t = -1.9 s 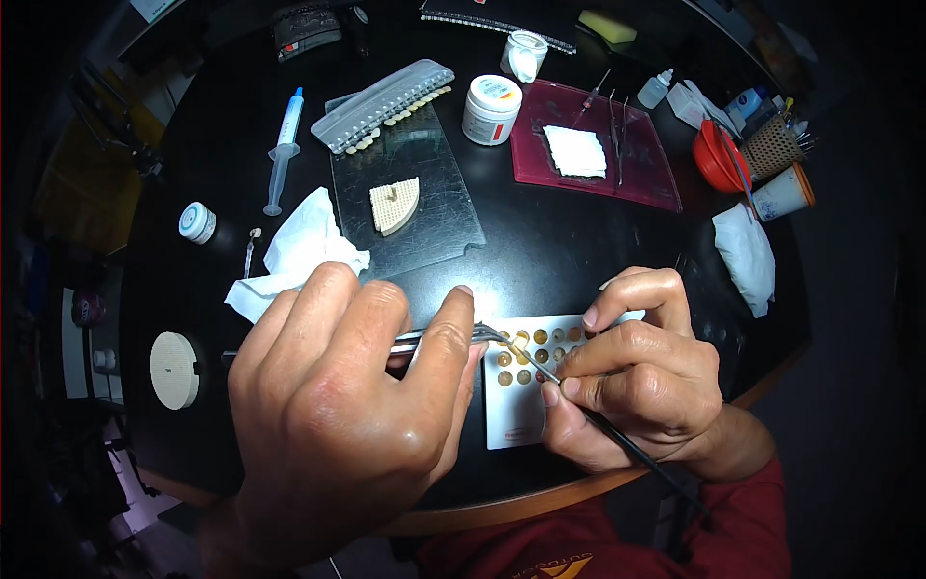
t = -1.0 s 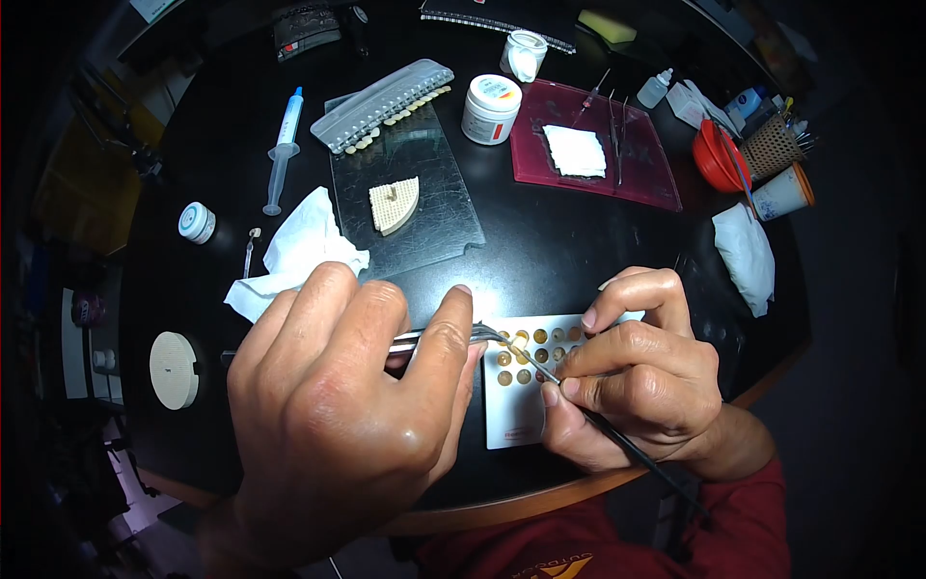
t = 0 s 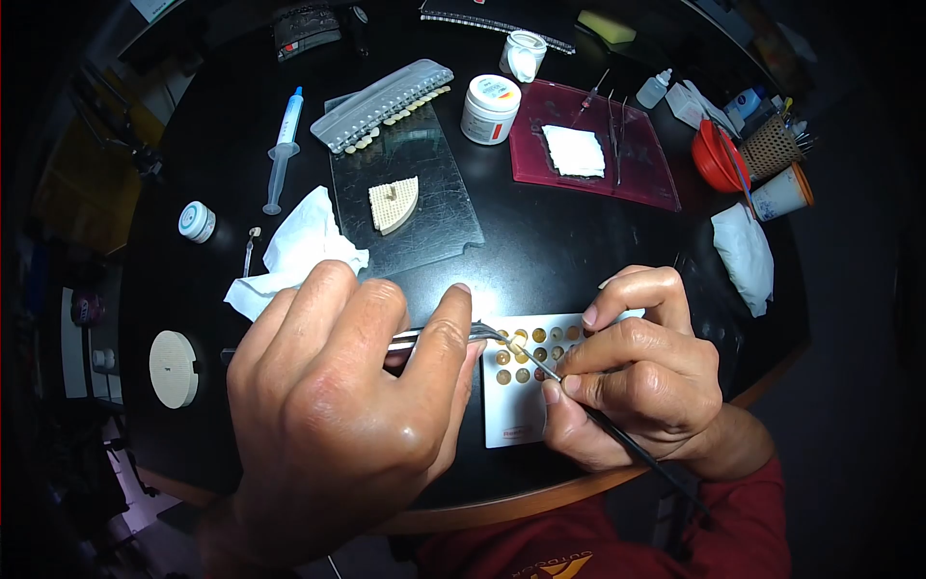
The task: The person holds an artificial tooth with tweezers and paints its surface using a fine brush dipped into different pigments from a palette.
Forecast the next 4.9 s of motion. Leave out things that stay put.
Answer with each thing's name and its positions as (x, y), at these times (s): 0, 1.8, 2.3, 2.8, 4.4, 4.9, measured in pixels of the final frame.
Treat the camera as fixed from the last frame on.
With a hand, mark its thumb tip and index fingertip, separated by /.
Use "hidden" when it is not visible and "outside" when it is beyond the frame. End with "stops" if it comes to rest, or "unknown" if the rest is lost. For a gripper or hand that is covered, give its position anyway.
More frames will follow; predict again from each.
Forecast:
right hand: (549, 381)/(588, 396) (549, 382)/(584, 393) (548, 384)/(583, 395) (550, 383)/(587, 393) (563, 387)/(598, 397) (567, 394)/(599, 404)

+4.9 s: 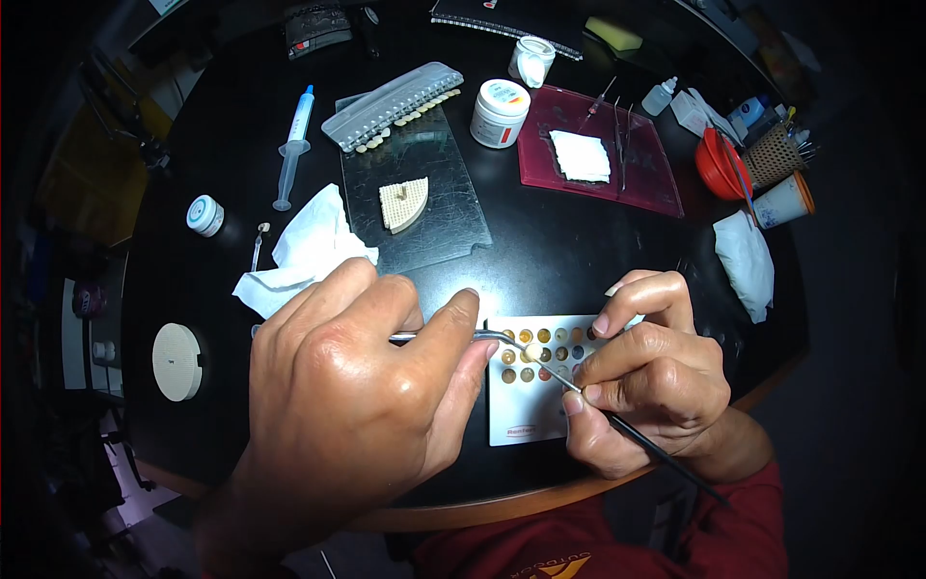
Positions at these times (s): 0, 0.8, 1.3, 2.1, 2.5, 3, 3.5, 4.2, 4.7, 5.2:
curved metal tweezers: (404, 337) (402, 285) (415, 296) (439, 331) (438, 332) (438, 335) (438, 335) (439, 336) (442, 343) (443, 345)
artificial tooth: (532, 352) (529, 303) (549, 335) (550, 402) (549, 402) (549, 403) (549, 403) (549, 403) (542, 408) (541, 410)
fine black-handled brush: (629, 431) (665, 366) (681, 371) (684, 383) (684, 394) (682, 396) (679, 393) (683, 391) (675, 388) (672, 390)
left hand: (457, 351)/(462, 304) (460, 305)/(463, 264) (480, 333)/(494, 290) (495, 389)/(505, 353) (491, 388)/(503, 353) (493, 389)/(506, 353) (492, 390)/(506, 351) (493, 392)/(507, 353) (488, 395)/(501, 358) (485, 397)/(499, 361)
right hand: (572, 392)/(603, 402) (602, 331)/(617, 327) (616, 354)/(630, 348) (609, 395)/(630, 391) (604, 397)/(625, 400) (606, 394)/(623, 400) (595, 391)/(619, 398) (601, 388)/(623, 395) (590, 393)/(617, 397) (585, 397)/(612, 401)

